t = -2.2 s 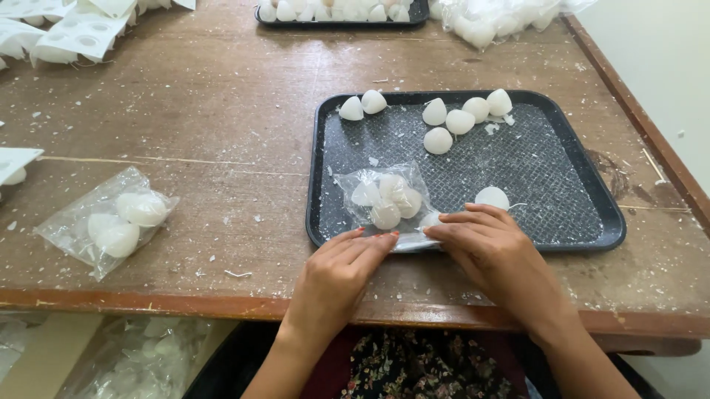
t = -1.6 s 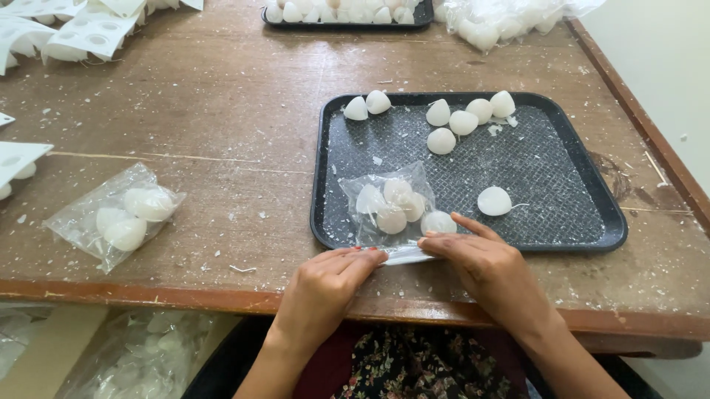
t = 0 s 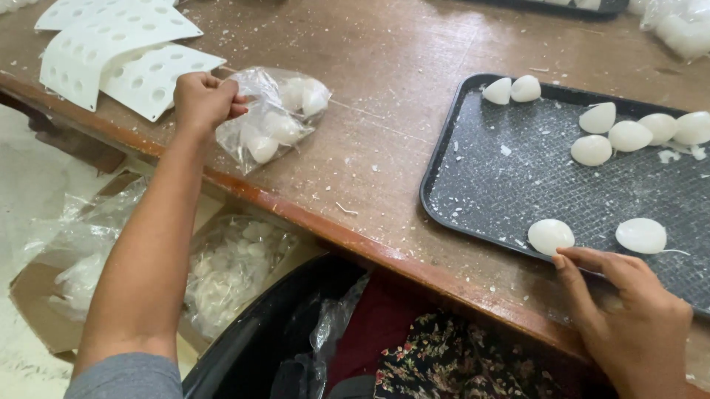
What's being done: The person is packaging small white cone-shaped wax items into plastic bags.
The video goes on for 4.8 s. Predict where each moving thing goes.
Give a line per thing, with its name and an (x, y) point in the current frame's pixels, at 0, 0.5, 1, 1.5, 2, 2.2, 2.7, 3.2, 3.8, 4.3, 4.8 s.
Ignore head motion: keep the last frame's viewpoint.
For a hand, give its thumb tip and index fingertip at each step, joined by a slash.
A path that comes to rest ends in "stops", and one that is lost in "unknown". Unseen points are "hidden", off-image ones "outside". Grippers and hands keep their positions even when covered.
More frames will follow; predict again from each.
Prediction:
clear bag filled with wax cones: (280, 102) (268, 84) stops
clear plastic bag: hidden hidden (325, 285) (310, 269) (313, 299) (405, 323) (556, 260) (544, 264) (522, 259) (596, 93) (561, 108)
bunch of spare clear plastic bags: (333, 327) (333, 327) (311, 328) (309, 324) (295, 358) (318, 379) (332, 281) (330, 289) hidden hidden hidden
left hand: (235, 83)/(232, 91) (338, 262)/(317, 261) (317, 286)/(311, 284) (279, 258)/(263, 255) (316, 296)/(292, 295) (365, 339)/(367, 328) (325, 326)/(333, 303) (324, 328)/(322, 323) (369, 327)/(365, 323) (557, 110)/(568, 70) (533, 55)/(524, 59)
right hand: (563, 262)/(573, 249) (558, 243)/(561, 236) (550, 240)/(555, 232) (547, 242)/(557, 238) (500, 286)/(521, 251) (406, 361)/(412, 277) (564, 288)/(584, 288) (544, 290)/(567, 284) (547, 288)/(558, 269) (635, 105)/(619, 103) (593, 125)/(596, 116)

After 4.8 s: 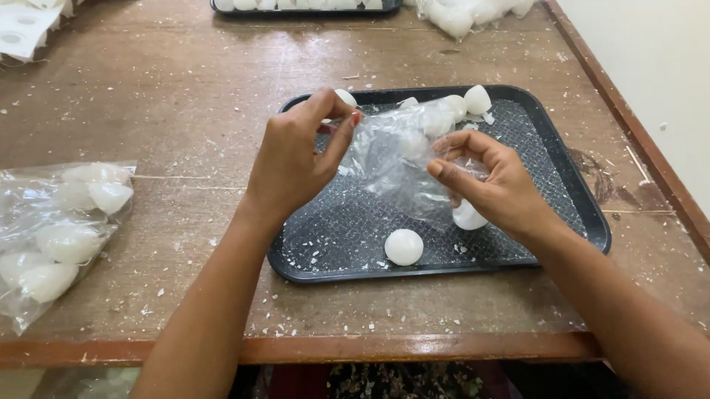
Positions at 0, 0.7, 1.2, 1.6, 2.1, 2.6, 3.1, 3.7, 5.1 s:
clear plastic bag: (402, 161) (371, 194) (383, 267) (397, 161) (371, 144) (371, 165) (325, 169) (341, 159) (367, 145)
left hand: (357, 120)/(351, 124) (315, 88)/(317, 93) (419, 180)/(400, 111) (358, 182)/(351, 152) (301, 90)/(288, 106) (355, 114)/(326, 86) (387, 182)/(389, 122) (400, 194)/(393, 133) (385, 151)/(379, 134)
right hand: (434, 170)/(434, 155) (453, 210)/(424, 227) (431, 200)/(425, 170) (466, 149)/(478, 128) (451, 158)/(456, 138) (433, 179)/(446, 147) (426, 192)/(438, 156) (423, 193)/(433, 158) (435, 175)/(439, 150)

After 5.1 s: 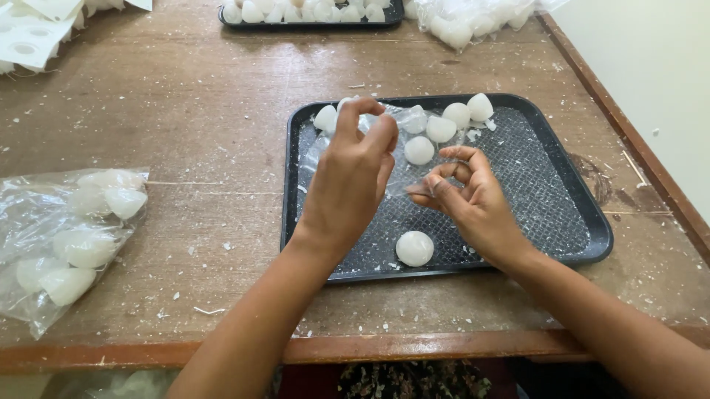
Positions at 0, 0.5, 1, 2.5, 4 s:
clear plastic bag: (372, 150) (368, 129) (275, 136) (398, 176) (436, 192)
white wax cone: (414, 248) (414, 248) (414, 248) (380, 188) hidden
white wax cone: (470, 222) (470, 222) (446, 227) (395, 144) hidden
left hand: (391, 154)/(385, 138) (361, 155)/(372, 129) (327, 169)/(344, 136) (372, 187)/(395, 123) (389, 202)/(436, 138)
right hand: (437, 178)/(440, 154) (461, 167)/(458, 146) (448, 262)/(413, 223) (406, 161)/(404, 144) (422, 156)/(429, 126)

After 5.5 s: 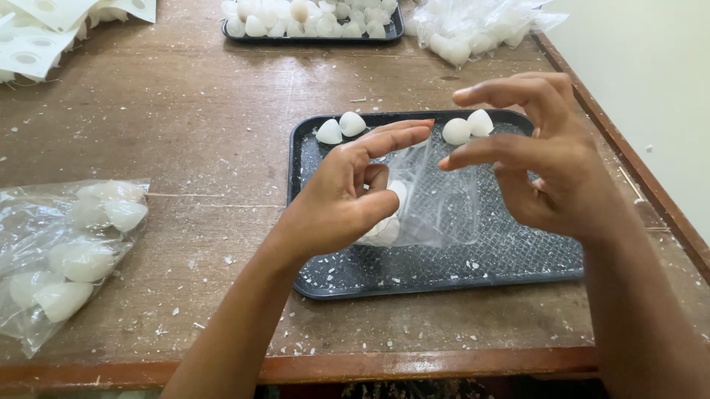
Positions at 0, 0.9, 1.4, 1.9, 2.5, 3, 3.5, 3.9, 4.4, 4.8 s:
clear plastic bag: (419, 197) (423, 208) (427, 192) (415, 194) (431, 198) (420, 156) (412, 224) (409, 229) (406, 223) (401, 221)
left hand: (386, 204)/(422, 134) (400, 163)/(401, 160) (391, 160)/(378, 166) (381, 149)/(378, 149) (372, 161)/(350, 86) (371, 148)/(356, 90) (389, 303)/(389, 261) (379, 263)/(365, 274) (376, 256)/(363, 273) (391, 261)/(397, 236)
right hand: (489, 144)/(455, 165) (492, 142)/(492, 139) (500, 151)/(486, 127) (467, 175)/(457, 145) (505, 189)/(499, 128) (482, 160)/(477, 148) (480, 280)/(473, 266) (467, 252)/(455, 252) (453, 244)/(459, 236) (442, 257)/(439, 242)

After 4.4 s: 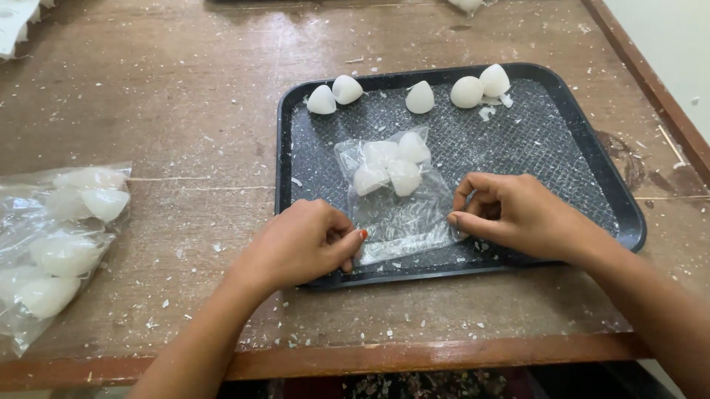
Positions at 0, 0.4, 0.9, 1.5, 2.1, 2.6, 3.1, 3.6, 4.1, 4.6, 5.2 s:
clear plastic bag: (397, 199) (390, 198) (390, 194) (394, 197) (397, 199) (399, 202) (398, 202) (394, 182) (387, 193) (389, 189) (389, 187)
left hand: (362, 237)/(350, 255) (378, 242)/(385, 215) (384, 243)/(394, 224) (360, 242)/(367, 235) (332, 246)/(353, 236) (337, 247)/(348, 241) (331, 237)/(373, 220) (347, 224)/(350, 216) (376, 242)/(393, 206) (374, 230)/(380, 221) (353, 230)/(344, 223)
right hand: (449, 221)/(457, 212) (436, 236)/(433, 220) (449, 243)/(406, 221) (449, 240)/(422, 219) (474, 217)/(451, 220) (479, 220)/(460, 221) (468, 235)/(438, 217) (462, 223)/(447, 208) (425, 244)/(415, 217) (422, 235)/(418, 220) (448, 222)/(453, 211)

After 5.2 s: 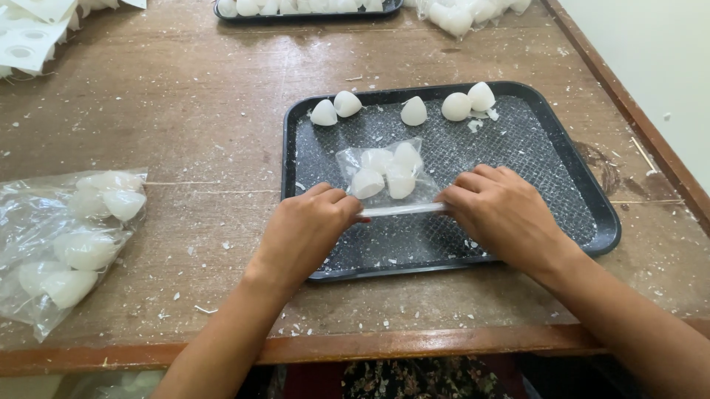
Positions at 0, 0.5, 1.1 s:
clear plastic bag: (388, 180) (393, 181) (160, 211)
left hand: (356, 219)/(347, 213) (356, 205)/(344, 196) (60, 180)/(89, 194)
right hand: (442, 211)/(447, 202) (452, 199)/(455, 190) (455, 190)/(453, 171)

